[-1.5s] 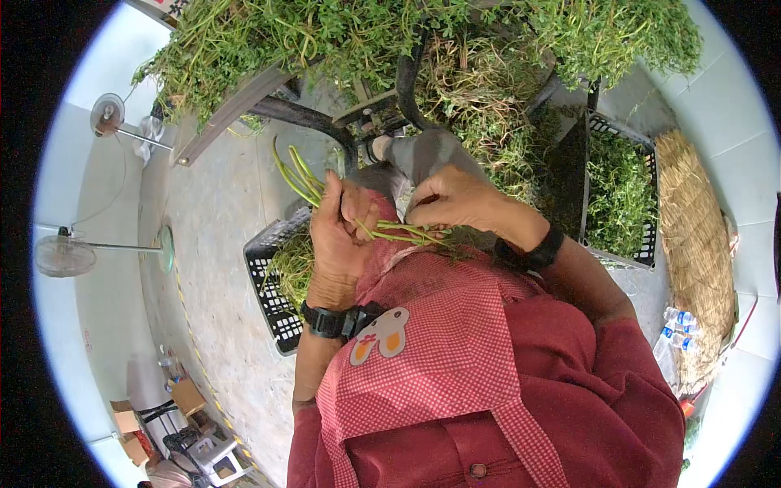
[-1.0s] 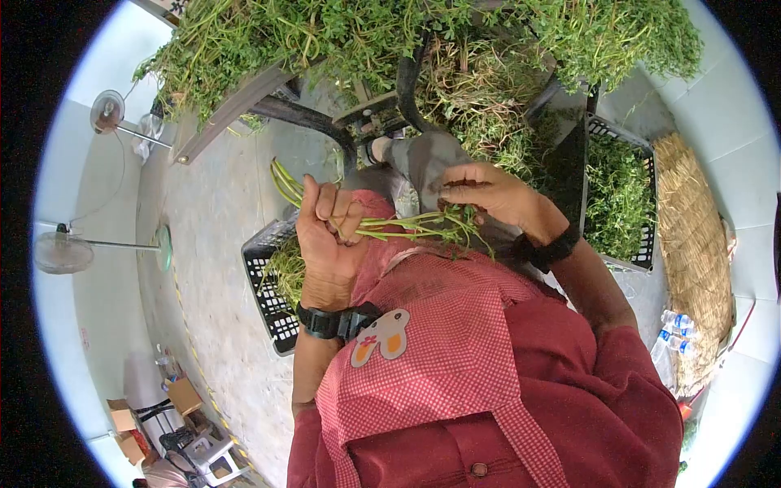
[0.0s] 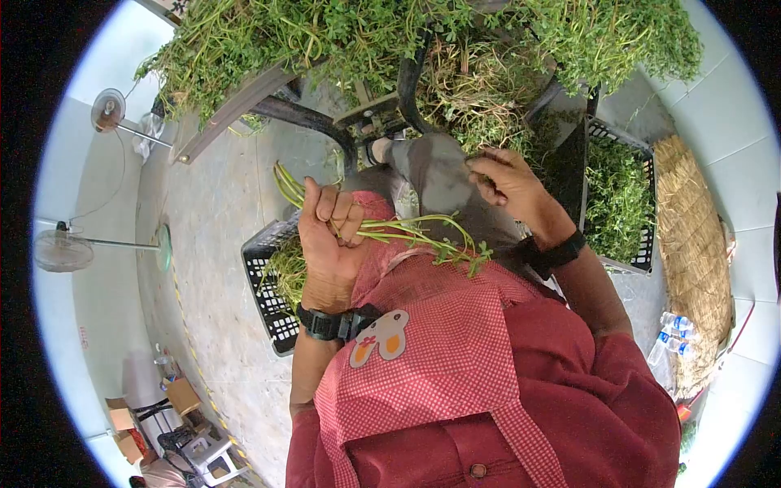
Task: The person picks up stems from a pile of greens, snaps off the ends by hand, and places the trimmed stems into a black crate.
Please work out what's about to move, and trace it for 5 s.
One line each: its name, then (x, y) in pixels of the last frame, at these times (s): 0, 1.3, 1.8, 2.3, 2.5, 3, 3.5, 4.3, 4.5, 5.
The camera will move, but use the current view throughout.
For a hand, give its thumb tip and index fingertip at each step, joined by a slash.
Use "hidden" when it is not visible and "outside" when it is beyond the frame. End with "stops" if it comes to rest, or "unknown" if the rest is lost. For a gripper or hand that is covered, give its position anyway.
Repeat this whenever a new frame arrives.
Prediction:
bunch of thin green stems: (364, 227) (352, 218) (353, 220) (355, 219) (339, 218) (343, 218) stops
left hand: (308, 177)/(319, 218) (301, 180)/(313, 216) (309, 178)/(321, 217) (324, 175)/(340, 210) (287, 178)/(302, 216) (296, 183)/(308, 216) (298, 184)/(313, 218) (307, 180)/(320, 217) (302, 182)/(320, 216) (295, 178)/(316, 216)
right hand: (473, 165)/(465, 170) (446, 201)/(442, 197) (412, 227)/(415, 219) (416, 192)/(421, 191) (466, 167)/(463, 178) (421, 246)/(420, 233) (419, 239)/(424, 235) (440, 196)/(437, 201) (437, 207)/(440, 208) (453, 219)/(451, 202)

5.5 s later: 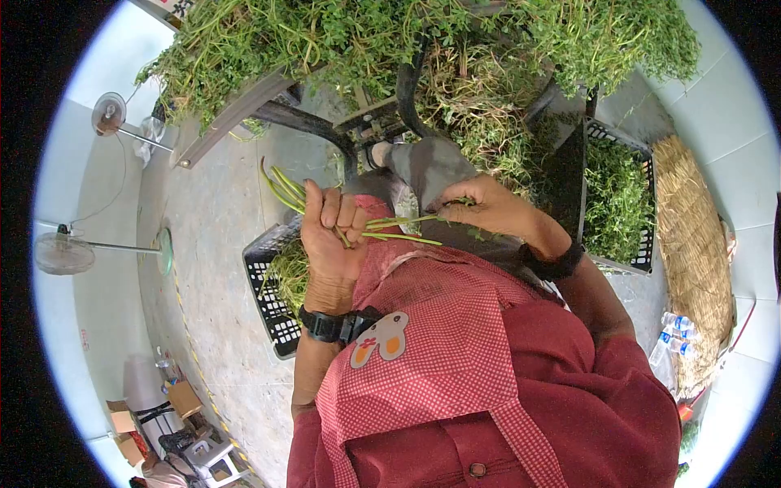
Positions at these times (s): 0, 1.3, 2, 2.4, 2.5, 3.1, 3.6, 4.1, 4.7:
bunch of thin green stems: (349, 224) (369, 215) (319, 235) (294, 245) (290, 247) (316, 237) (329, 235) (235, 240) hidden
left hand: (305, 181)/(325, 222) (374, 182)/(383, 220) (295, 203)/(316, 199) (273, 213)/(286, 220) (264, 213)/(281, 231) (293, 201)/(318, 224) (302, 202)/(328, 230) (247, 234)/(262, 246) (272, 246)/(280, 248)
right hand: (442, 215)/(438, 207) (503, 199)/(514, 198) (610, 192)/(606, 192) (447, 186)/(458, 164) (448, 190)/(458, 155) (338, 240)/(338, 222) (354, 227)/(358, 222) (586, 122)/(582, 108) (536, 13)/(538, 17)

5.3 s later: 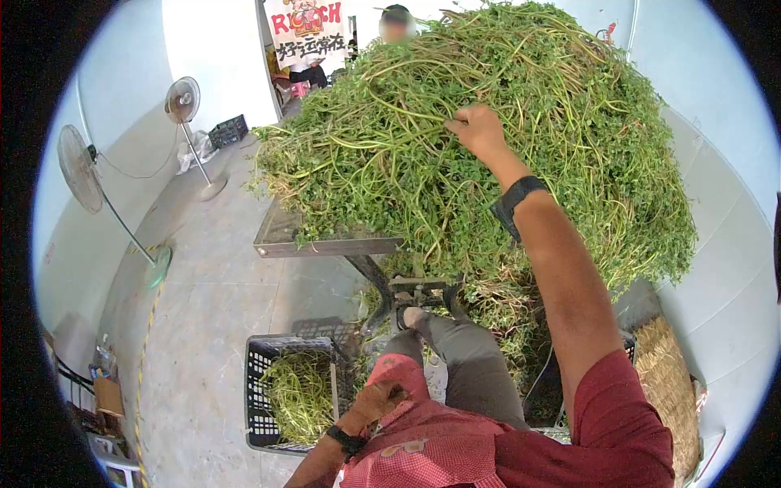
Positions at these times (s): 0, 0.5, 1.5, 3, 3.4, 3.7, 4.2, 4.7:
bunch of leafy green stems: (421, 116) (503, 159) (506, 322) (425, 397) (432, 396) (442, 401) (457, 422) (435, 397)
left hand: (408, 397)/(399, 390) (408, 393)/(401, 389) (498, 327)/(498, 279) (414, 375)/(432, 374) (428, 379)/(439, 376) (454, 398)/(458, 386) (462, 435)/(473, 426) (437, 381)/(447, 380)
right hand: (445, 123)/(454, 120) (538, 170)/(538, 182) (529, 324)/(522, 320) (455, 392)/(445, 397) (447, 399)/(438, 395) (457, 392)/(450, 393) (472, 414)/(458, 401) (456, 391)/(455, 374)

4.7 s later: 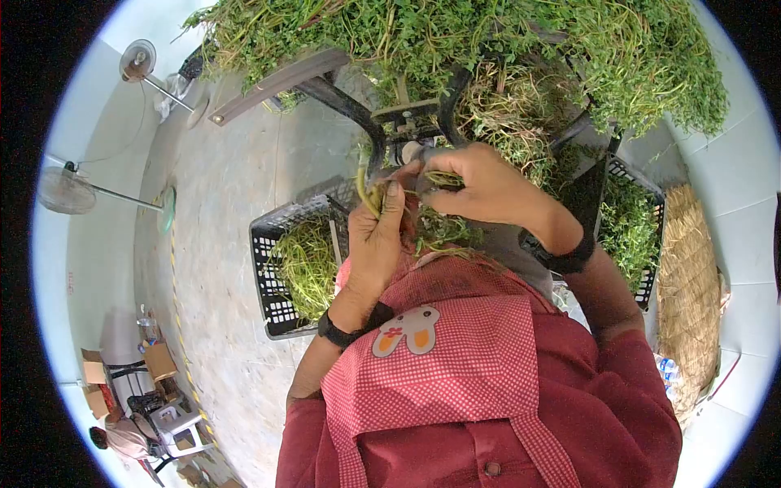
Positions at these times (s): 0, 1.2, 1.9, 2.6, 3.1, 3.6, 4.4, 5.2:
bunch of leafy green stems: (403, 213) (385, 212) (388, 209) (393, 229) (378, 218) (378, 223) (383, 225) (376, 224)
left hand: (400, 187)/(419, 190) (356, 175)/(371, 189) (352, 175)/(377, 188) (341, 181)/(351, 216) (325, 155)/(337, 201) (304, 170)/(324, 217) (308, 175)/(327, 221) (308, 180)/(326, 221)
right hand: (429, 200)/(430, 180) (421, 221)/(422, 208) (404, 230)/(413, 212) (633, 178)/(648, 161) (403, 249)/(419, 239) (445, 217)/(447, 205) (495, 164)/(485, 163) (424, 234)/(425, 221)

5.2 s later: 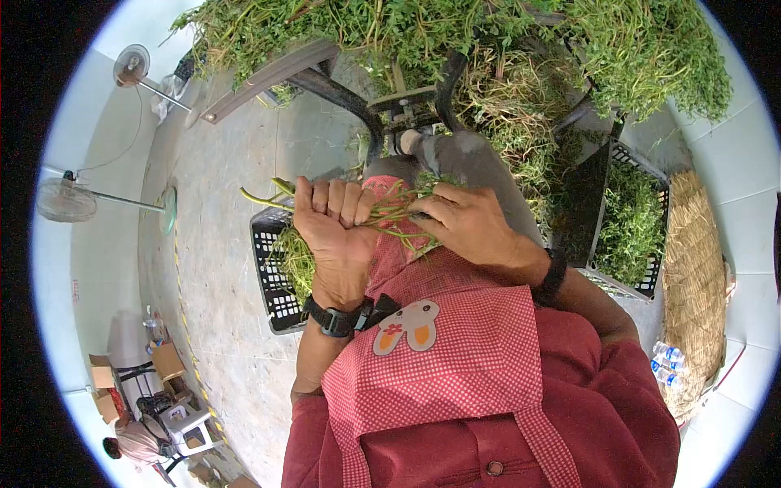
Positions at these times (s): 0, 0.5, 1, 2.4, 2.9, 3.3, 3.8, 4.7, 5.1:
bunch of leafy green stems: (370, 216) (367, 211) (365, 212) (385, 202) (344, 210) (364, 239) (372, 242) (389, 230) (371, 226)
left hand: (299, 174)/(318, 215) (292, 182)/(310, 215) (293, 181)/(311, 214) (307, 161)/(326, 205) (249, 182)/(273, 221) (259, 182)/(288, 236) (269, 182)/(300, 241) (305, 174)/(336, 235) (275, 171)/(304, 222)
right hand: (420, 224)/(421, 211) (512, 152)/(507, 134) (418, 246)/(417, 230) (451, 170)/(460, 158) (510, 198)/(504, 202) (491, 182)/(483, 184) (425, 236)/(436, 229) (446, 186)/(444, 183) (522, 190)/(506, 203)

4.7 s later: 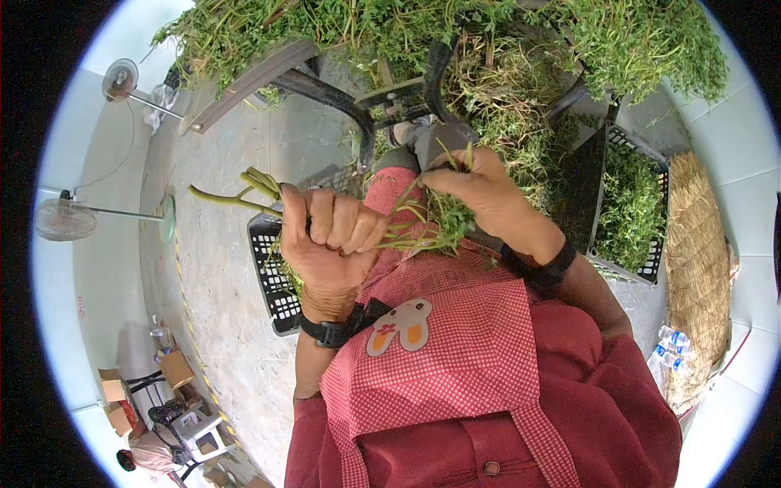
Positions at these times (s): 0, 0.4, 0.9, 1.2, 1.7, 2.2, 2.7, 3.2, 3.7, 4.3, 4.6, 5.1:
bunch of leafy green stems: (372, 232) (354, 228) (363, 228) (365, 230) (377, 235) (376, 233) (363, 228) (359, 225) (363, 223) (360, 224) (364, 223) (340, 218)
left hand: (282, 182)/(317, 242) (254, 181)/(287, 230) (270, 175)/(300, 226) (276, 174)/(307, 228) (281, 183)/(311, 236) (270, 182)/(302, 236) (269, 183)/(296, 229) (270, 180)/(298, 228) (277, 179)/(304, 225) (274, 179)/(300, 225) (280, 179)/(309, 229) (272, 177)/(294, 219)
right hand: (431, 182)/(430, 179) (505, 184)/(490, 198) (428, 244)/(419, 225) (423, 247)/(421, 235) (501, 142)/(504, 138) (591, 143)/(588, 127) (442, 242)/(439, 210) (444, 238)/(443, 224) (429, 230)/(431, 226) (444, 236)/(436, 239) (433, 204)/(447, 213) (459, 334)/(469, 325)

